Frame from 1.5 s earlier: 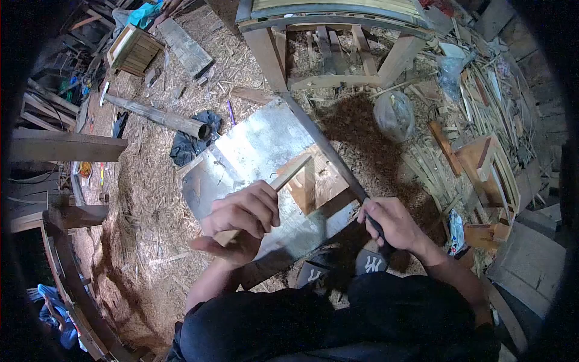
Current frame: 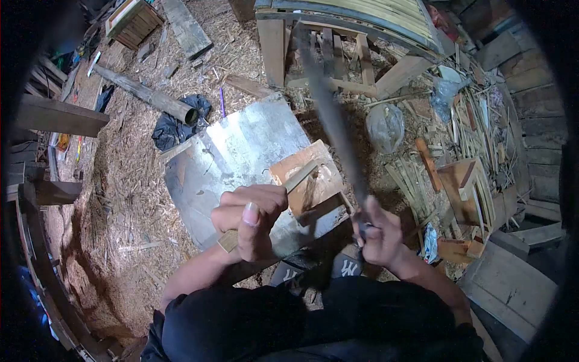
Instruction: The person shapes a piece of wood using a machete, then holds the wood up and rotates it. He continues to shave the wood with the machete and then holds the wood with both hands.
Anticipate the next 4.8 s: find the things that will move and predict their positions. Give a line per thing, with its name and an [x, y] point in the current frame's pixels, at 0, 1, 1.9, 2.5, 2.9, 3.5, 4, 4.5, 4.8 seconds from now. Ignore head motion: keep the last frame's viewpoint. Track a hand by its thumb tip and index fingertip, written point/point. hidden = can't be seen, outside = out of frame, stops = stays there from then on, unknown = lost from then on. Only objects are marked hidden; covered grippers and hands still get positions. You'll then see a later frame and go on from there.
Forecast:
long dark machete: [339, 138] [371, 131] [337, 141] [389, 134] [350, 136] [388, 130] [391, 133] [382, 128] [331, 163]
left hand: [251, 203]/[251, 226] [247, 186]/[256, 222] [239, 189]/[250, 222] [236, 180]/[248, 219] [239, 185]/[253, 222] [239, 179]/[254, 220] [233, 177]/[251, 218] [229, 178]/[247, 218] [235, 200]/[246, 230]
right hand: [359, 223]/[355, 192] [386, 222]/[381, 174] [370, 217]/[362, 174] [368, 227]/[366, 186] [370, 224]/[363, 175] [368, 231]/[366, 189] [390, 231]/[388, 178] [379, 226]/[381, 176] [353, 218]/[351, 183]

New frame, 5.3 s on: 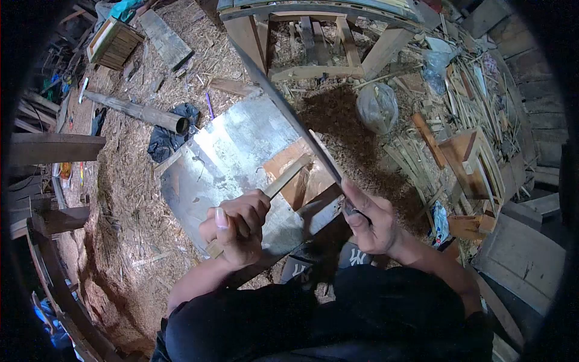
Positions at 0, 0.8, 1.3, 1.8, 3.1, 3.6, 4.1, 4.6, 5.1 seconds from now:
long dark machete: [297, 127] [305, 119] [297, 161] [300, 159] [305, 139] [302, 163] [305, 159] [312, 140] [301, 163]
right hand: [346, 211]/[335, 175] [355, 214]/[345, 178] [343, 212]/[328, 179] [349, 202]/[330, 171] [354, 214]/[341, 181] [343, 209]/[327, 180] [349, 210]/[335, 177] [360, 220]/[347, 188] [349, 214]/[335, 184]

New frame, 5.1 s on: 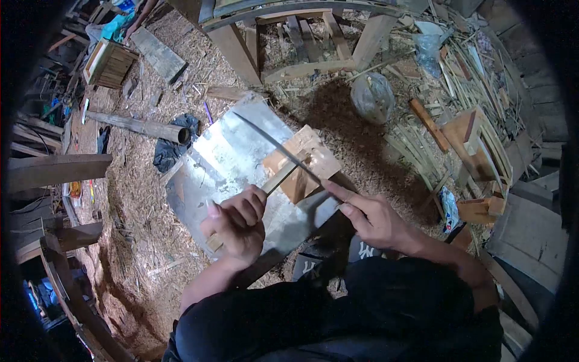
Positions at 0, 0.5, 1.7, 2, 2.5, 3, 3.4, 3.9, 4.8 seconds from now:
long dark machete: [294, 159] [286, 159] [302, 134] [304, 154] [305, 159] [360, 142] [337, 136] [294, 147] [273, 170]
narrow wooden stick: [263, 192] [264, 196] [257, 185] [262, 191] [262, 193] [255, 175] [246, 176] [256, 204] [266, 209]
square wooden block: [301, 164] [301, 164] [301, 164] [301, 164] [301, 164] [315, 165] [285, 168] stops
left hand: [207, 204]/[239, 229] [213, 208]/[244, 233] [193, 191]/[221, 220] [204, 199]/[231, 227] [207, 204]/[236, 228] [186, 172]/[207, 200] [165, 192]/[203, 207] [213, 292]/[257, 247] [237, 292]/[253, 257]
right hand: [347, 206]/[330, 177] [356, 216]/[338, 187] [354, 200]/[340, 165] [347, 203]/[330, 171] [352, 205]/[335, 176] [364, 175]/[367, 154] [333, 170]/[340, 177] [322, 191]/[318, 150] [327, 209]/[312, 178]

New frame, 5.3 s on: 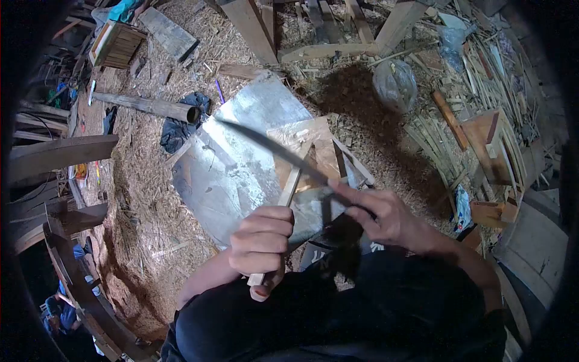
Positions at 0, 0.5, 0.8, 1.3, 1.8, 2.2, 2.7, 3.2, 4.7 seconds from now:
long dark machete: [291, 159] [278, 182] [273, 189] [270, 189] [250, 189] [248, 194] [278, 163] [250, 201] [284, 165]
narrow wooden stick: [284, 203] [284, 201] [283, 203] [282, 205] [270, 214] [274, 211] stops
left hand: [253, 296]/[263, 253] [252, 294]/[263, 253] [254, 288]/[260, 253] [253, 286]/[262, 251] [208, 317]/[265, 274] [203, 305]/[250, 272] [210, 306]/[246, 272] [224, 305]/[245, 273] [246, 313]/[251, 272]
right hand: [350, 210]/[330, 180] [351, 222]/[330, 193] [346, 231]/[322, 203] [346, 231]/[321, 205] [334, 234]/[307, 205] [333, 234]/[308, 204] [334, 218]/[315, 188] [334, 241]/[304, 216] [346, 211]/[327, 185]

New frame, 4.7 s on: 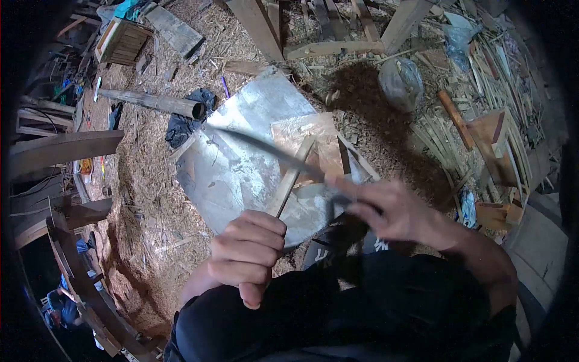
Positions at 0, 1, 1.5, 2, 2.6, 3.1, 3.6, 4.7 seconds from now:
long dark machete: [288, 159] [274, 187] [272, 193] [265, 199] [278, 175] [286, 167] [291, 165] [304, 140]
narrow wooden stick: [278, 203] [296, 208] [295, 207] [292, 204] [290, 202] [291, 203] [291, 204] [289, 199]
left hand: [244, 308]/[251, 267] [319, 307]/[284, 281] [317, 308]/[283, 281] [311, 309]/[281, 279] [307, 307]/[278, 276] [309, 309]/[278, 277] [300, 319]/[274, 275] [300, 316]/[269, 275]
right hand: [350, 208]/[331, 180] [352, 225]/[325, 196] [352, 214]/[330, 187] [357, 228]/[328, 201] [353, 216]/[328, 185] [354, 218]/[328, 188] [355, 217]/[330, 191] [360, 187]/[338, 160]

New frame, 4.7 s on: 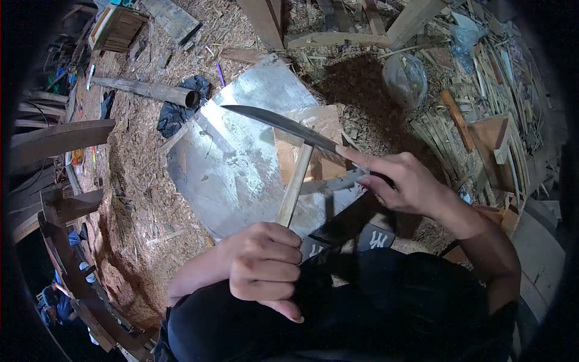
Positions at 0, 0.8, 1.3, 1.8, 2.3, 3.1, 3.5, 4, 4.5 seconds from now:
long dark machete: [305, 135] [301, 146] [247, 205] [252, 227] [255, 218] [288, 141] [281, 164] [301, 136] [319, 131]
narrow wooden stick: [289, 201] [282, 199] [285, 201] [287, 199] [286, 204] [285, 206] [287, 205] [282, 204] [260, 200]
left hand: [300, 325]/[267, 281] [285, 312]/[254, 273] [294, 309]/[260, 277] [302, 303]/[265, 278] [303, 307]/[267, 279] [305, 312]/[269, 286] [306, 310]/[270, 284] [298, 313]/[260, 283] [222, 305]/[225, 268]
right hand: [363, 188]/[341, 158] [367, 195]/[347, 165] [334, 240]/[298, 213] [331, 250]/[297, 231] [333, 246]/[303, 229] [342, 192]/[320, 166] [344, 199]/[320, 177] [355, 158]/[339, 137] [363, 156]/[345, 146]

